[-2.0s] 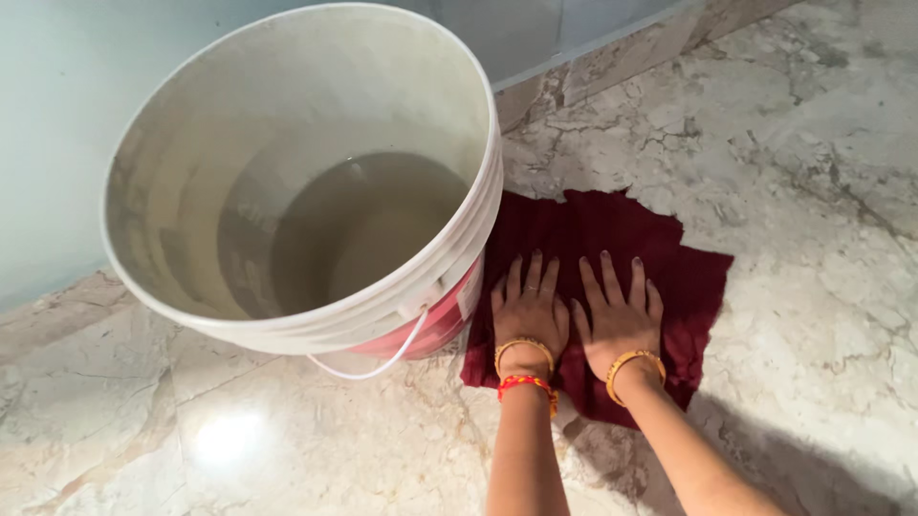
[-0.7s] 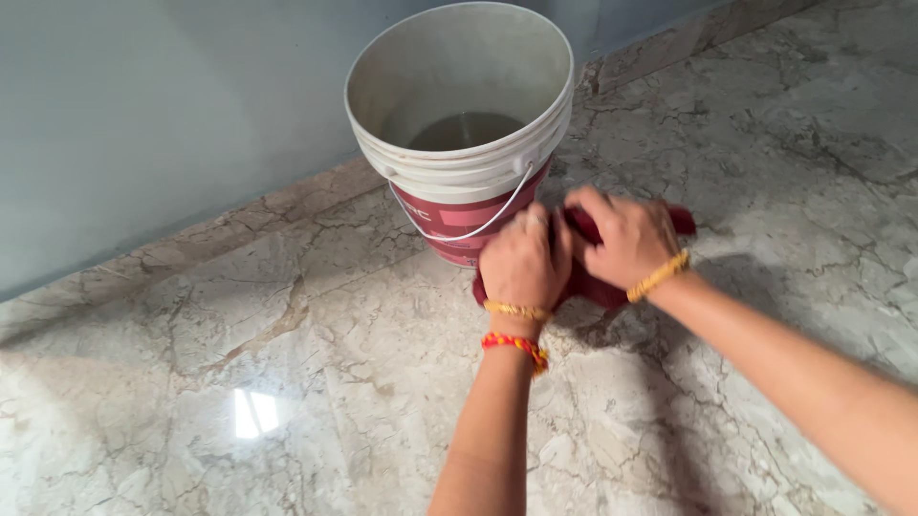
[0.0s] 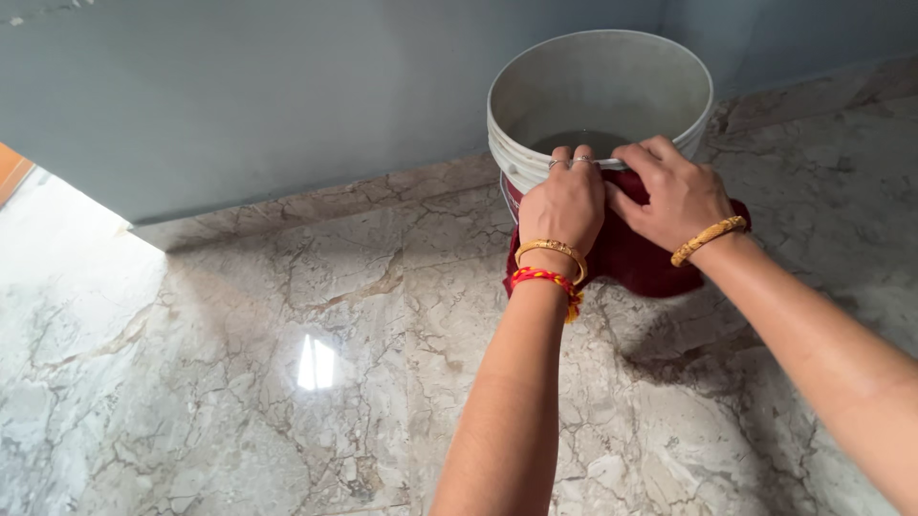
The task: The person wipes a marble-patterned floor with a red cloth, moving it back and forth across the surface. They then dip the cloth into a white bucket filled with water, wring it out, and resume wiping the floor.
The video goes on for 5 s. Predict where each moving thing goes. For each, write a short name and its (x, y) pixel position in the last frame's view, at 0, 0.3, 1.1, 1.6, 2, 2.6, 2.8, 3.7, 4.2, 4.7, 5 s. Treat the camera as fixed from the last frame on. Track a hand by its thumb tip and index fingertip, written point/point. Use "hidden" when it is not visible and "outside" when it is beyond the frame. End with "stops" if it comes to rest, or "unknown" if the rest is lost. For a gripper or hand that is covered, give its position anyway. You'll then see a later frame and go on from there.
dark red cloth: (620, 244) (626, 242) (606, 252) (596, 257) (595, 260) (614, 126) (601, 140) (632, 268) (637, 241) (632, 234) (641, 250)
white bucket with pink label: (600, 143) (596, 146) (578, 167) (565, 161) (560, 155) (603, 193) stops
left hand: (591, 173)/(582, 166) (593, 164)/(581, 165) (576, 181)/(562, 194) (568, 189)/(556, 202) (567, 196)/(555, 206) (571, 69)/(555, 75) (574, 86)/(566, 82) (618, 238)/(609, 234) (603, 222)/(594, 216) (592, 134)/(580, 131) (602, 221)/(599, 214)
right hand: (613, 191)/(621, 153) (597, 187)/(626, 166) (592, 210)/(610, 190) (583, 220)/(602, 202) (589, 223)/(597, 207) (622, 64)/(624, 64) (610, 76)/(607, 68) (642, 288)/(644, 285) (601, 202)/(601, 196) (625, 190)/(619, 181) (607, 212)/(606, 205)

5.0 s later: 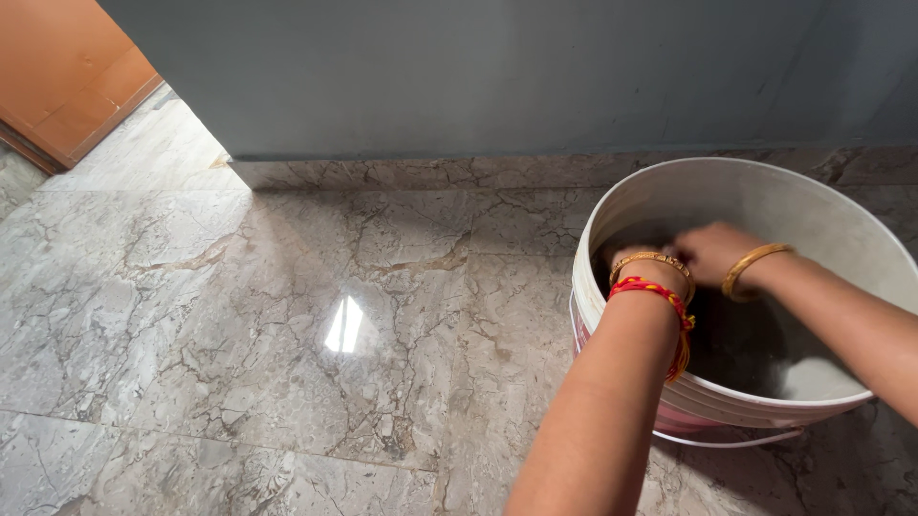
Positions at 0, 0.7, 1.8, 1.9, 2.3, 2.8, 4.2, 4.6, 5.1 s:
dark red cloth: (717, 322) (706, 283) (711, 241) (716, 247) (682, 228) (716, 256) (684, 198) (667, 196) (690, 297)
left hand: (676, 281)/(671, 269) (693, 246)/(654, 209) (690, 179)/(656, 177) (718, 221)/(669, 189) (664, 169)/(650, 172) (715, 237)/(663, 196) (684, 171)/(664, 154) (645, 170)/(621, 174) (664, 248)/(648, 244)
right hand: (681, 267)/(679, 258) (689, 225)/(687, 203) (727, 177)/(697, 163) (719, 179)/(692, 168) (696, 225)/(679, 214) (724, 189)/(710, 157) (706, 196)/(685, 167) (698, 179)/(680, 178) (659, 240)/(652, 231)

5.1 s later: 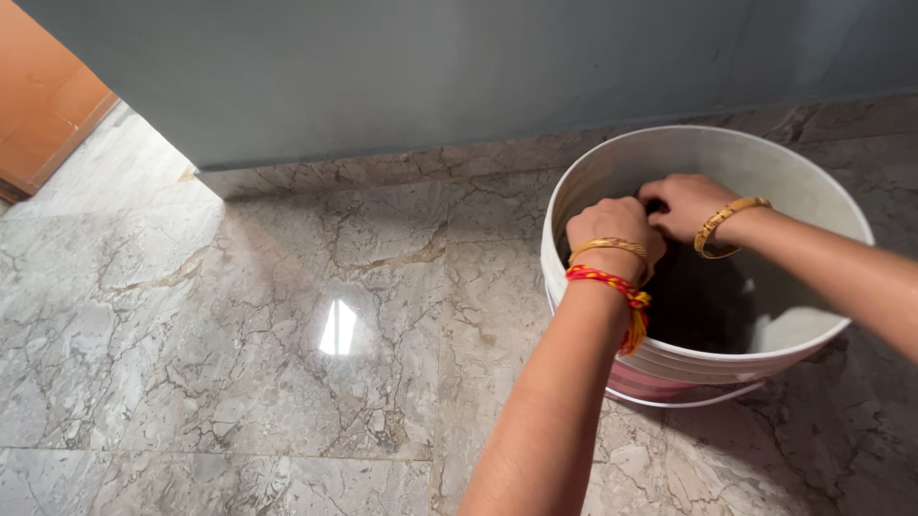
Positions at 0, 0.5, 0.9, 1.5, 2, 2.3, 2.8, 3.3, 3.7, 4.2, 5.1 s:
dark red cloth: (681, 280) (681, 313) (667, 207) (689, 188) (711, 310) (715, 283) (723, 234) (715, 234) (722, 241) (747, 214) (746, 216)
left hand: (651, 232)/(635, 228) (640, 254)/(631, 251) (670, 250)/(616, 196) (648, 157)/(638, 146) (683, 269)/(664, 260) (689, 283)/(662, 263) (685, 264)/(669, 251) (705, 171)/(683, 160) (714, 182)/(679, 178) (671, 193)/(651, 202) (689, 224)/(662, 223)
right hand: (648, 223)/(642, 214) (655, 314)/(654, 318) (659, 179)/(645, 184) (700, 204)/(674, 162) (688, 286)/(685, 273) (683, 309)/(677, 304) (735, 215)/(709, 208) (720, 228)/(715, 157) (753, 197)/(734, 178) (792, 156)/(789, 140) (782, 152)/(783, 145)

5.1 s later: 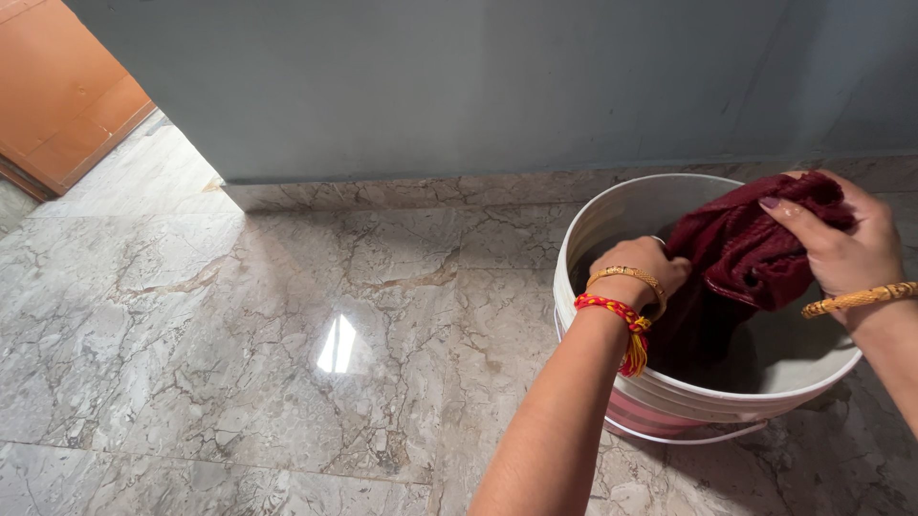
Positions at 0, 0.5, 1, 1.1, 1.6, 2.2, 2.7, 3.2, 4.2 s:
dark red cloth: (739, 258) (710, 282) (702, 296) (702, 302) (724, 275) (703, 297) (712, 263) (706, 281) (689, 370)
left hand: (685, 263)/(660, 260) (702, 240)/(694, 225) (696, 237)/(677, 232) (703, 242)/(687, 234) (698, 270)/(683, 251) (707, 227)/(680, 216) (654, 223)/(631, 218) (696, 236)/(677, 213) (669, 210)/(648, 241)
right hand: (771, 201)/(772, 195) (700, 258)/(698, 222) (690, 280)/(697, 248) (685, 286)/(683, 197) (771, 193)/(753, 188) (705, 253)/(689, 228) (764, 190)/(758, 173) (721, 228)/(718, 213) (645, 348)/(634, 335)

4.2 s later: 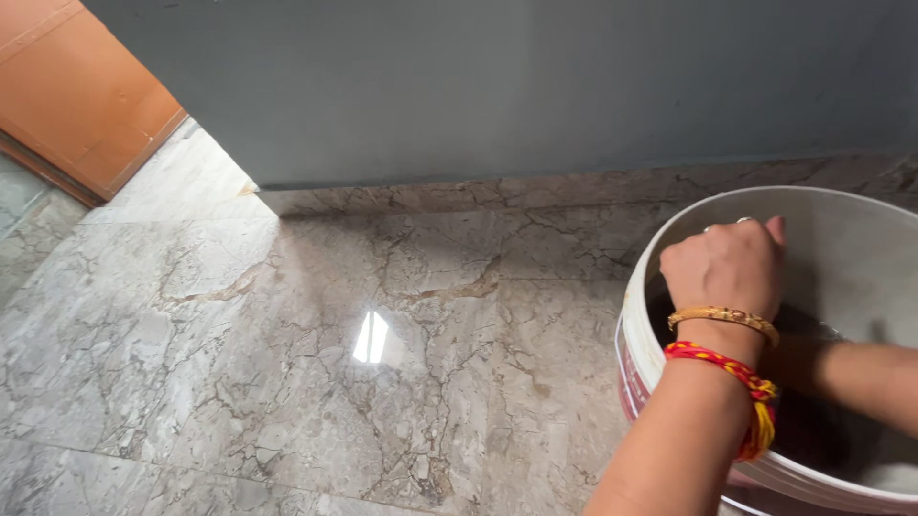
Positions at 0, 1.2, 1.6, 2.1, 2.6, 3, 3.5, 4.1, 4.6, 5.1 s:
dark red cloth: (796, 409) (890, 214) (753, 315) (759, 307) (749, 281) (759, 357) (758, 378) (775, 331) (764, 376) (762, 361)
left hand: (779, 223)/(748, 259) (766, 311)/(724, 290) (734, 290)/(718, 234) (726, 303)/(711, 259) (744, 261)/(734, 196) (707, 267)/(700, 267) (719, 284)/(690, 271) (727, 266)/(707, 253) (726, 241)/(711, 249) (741, 252)/(714, 258)
right hand: (731, 371)/(716, 354) outside/(912, 154) (760, 325)/(751, 219) (763, 298)/(768, 217) (744, 297)/(756, 204) (737, 279)/(720, 248) (706, 352)/(695, 339) (722, 377)/(714, 368) (707, 343)/(699, 334) (722, 357)/(717, 354)

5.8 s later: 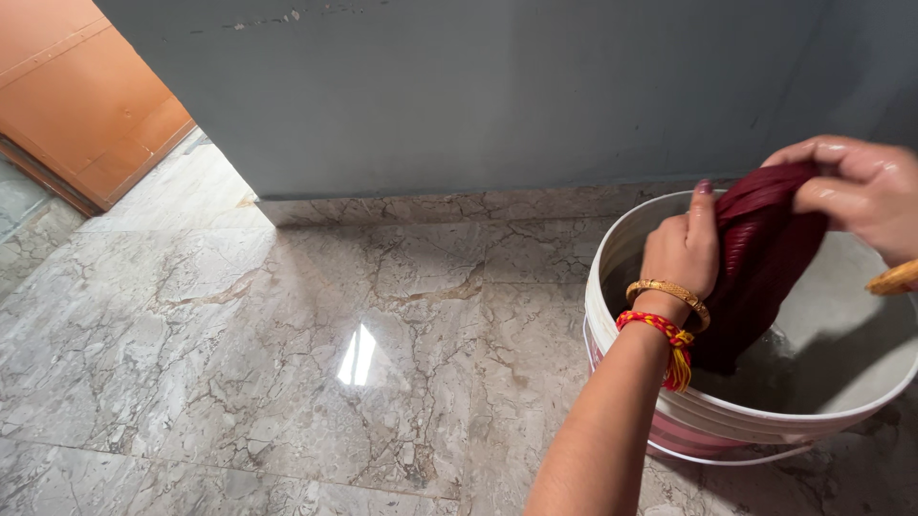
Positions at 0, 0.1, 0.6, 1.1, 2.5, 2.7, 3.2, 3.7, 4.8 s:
dark red cloth: (746, 258) (735, 275) (726, 356) (733, 299) (683, 286) (685, 294) (706, 289) (709, 295) (708, 329)
left hand: (703, 186)/(709, 233) (683, 193)/(684, 229) (711, 223)/(674, 230) (703, 190)/(678, 216) (656, 295)/(628, 259) (674, 321)/(651, 259) (690, 300)/(653, 259) (703, 255)/(687, 205) (753, 264)/(735, 248)
right hand: (799, 196)/(768, 173) (761, 225)/(740, 196) (713, 362)/(713, 353) (745, 269)/(719, 237) (732, 342)/(719, 266) (673, 346)/(672, 213) (705, 295)/(701, 253) (706, 294)/(687, 240) (662, 324)/(648, 306)

